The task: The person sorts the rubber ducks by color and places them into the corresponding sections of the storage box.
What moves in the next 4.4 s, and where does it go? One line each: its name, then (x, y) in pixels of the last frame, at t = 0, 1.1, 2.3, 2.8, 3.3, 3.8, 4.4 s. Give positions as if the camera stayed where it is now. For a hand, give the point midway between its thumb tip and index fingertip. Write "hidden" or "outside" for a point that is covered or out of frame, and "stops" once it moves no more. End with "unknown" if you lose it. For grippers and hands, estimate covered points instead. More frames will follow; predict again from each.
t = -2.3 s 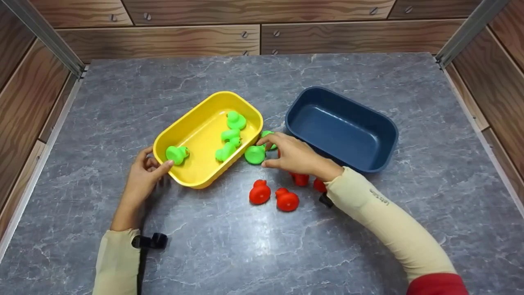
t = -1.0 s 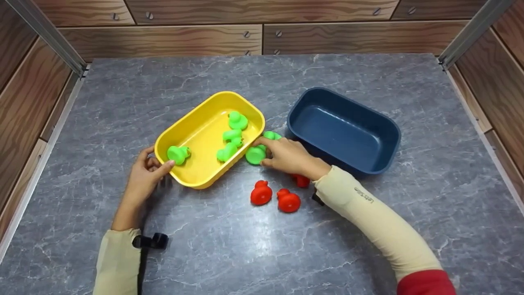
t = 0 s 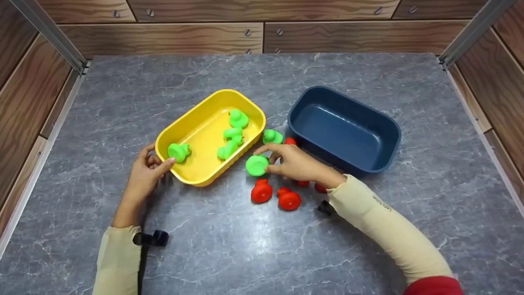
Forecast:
green rubber duck: (257, 166) (250, 158) (205, 218) stops
right hand: (268, 166) (267, 155) (235, 195) (222, 214) (213, 218) stops

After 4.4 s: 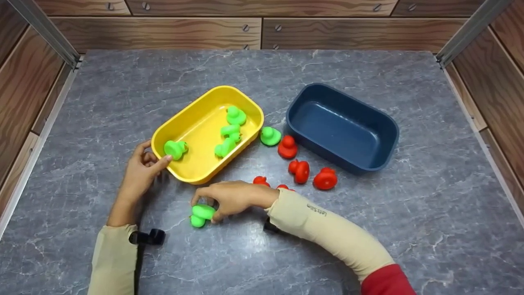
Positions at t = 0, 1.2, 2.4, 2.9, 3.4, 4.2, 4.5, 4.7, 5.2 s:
green rubber duck: (202, 215) (197, 196) (204, 132) (203, 132) (194, 168) stops
right hand: (213, 216) (210, 197) (216, 138) (215, 137) (216, 140) (232, 141) (240, 137) (247, 134) (264, 132)

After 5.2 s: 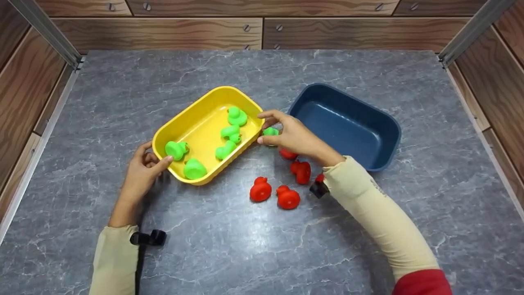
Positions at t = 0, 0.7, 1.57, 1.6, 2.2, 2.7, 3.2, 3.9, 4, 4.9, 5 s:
green rubber duck: (271, 136) (271, 136) (270, 136) (270, 136) (266, 145) (265, 145) (265, 148) (262, 148) (261, 148) (257, 141) (256, 140)
right hand: (265, 133) (272, 135) (273, 141) (273, 141) (272, 148) (271, 148) (273, 153) (270, 150) (270, 150) (269, 142) (268, 142)

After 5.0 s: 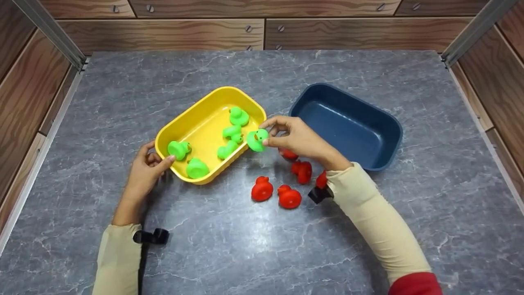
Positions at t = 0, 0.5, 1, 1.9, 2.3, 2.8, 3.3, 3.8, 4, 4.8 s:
green rubber duck: (257, 139) (247, 134) (237, 130) (212, 133) (209, 135) (208, 134) (200, 128) stops
right hand: (269, 141) (260, 135) (251, 131) (226, 137) (224, 138) (222, 138) (223, 139) (230, 142) (234, 147) (292, 152)

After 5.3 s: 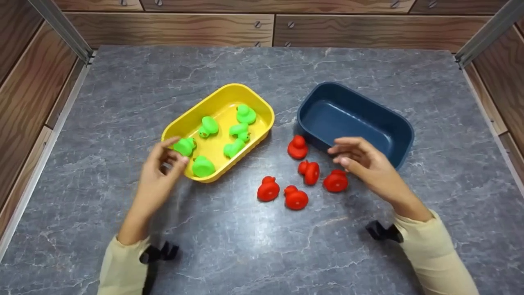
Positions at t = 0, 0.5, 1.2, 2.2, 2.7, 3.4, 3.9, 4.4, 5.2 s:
red rubber duck: (268, 189) (268, 189) (268, 189) (268, 189) (268, 189) (269, 189) (267, 188) (270, 173) (290, 141)
left hand: (194, 153) (237, 176) (268, 184) (273, 189) (275, 190) (275, 191) (273, 190) (273, 176) (291, 147)
right hand: (343, 155) (387, 154) (424, 149) (410, 152) (407, 151) stops

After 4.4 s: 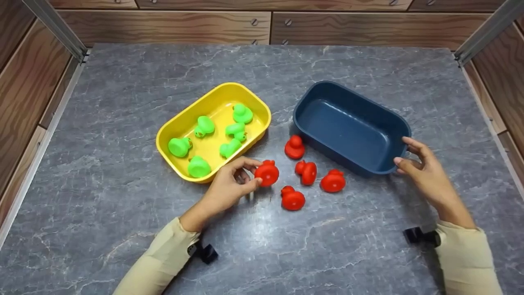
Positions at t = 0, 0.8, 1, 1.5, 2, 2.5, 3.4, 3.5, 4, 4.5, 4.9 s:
red rubber duck: (266, 174) (285, 142) (295, 134) (311, 115) (328, 106) (335, 101) (356, 155) stops
left hand: (270, 177) (287, 147) (296, 140) (312, 122) (329, 114) (336, 109) (337, 121) (337, 122) (328, 137) (313, 160) (306, 174)

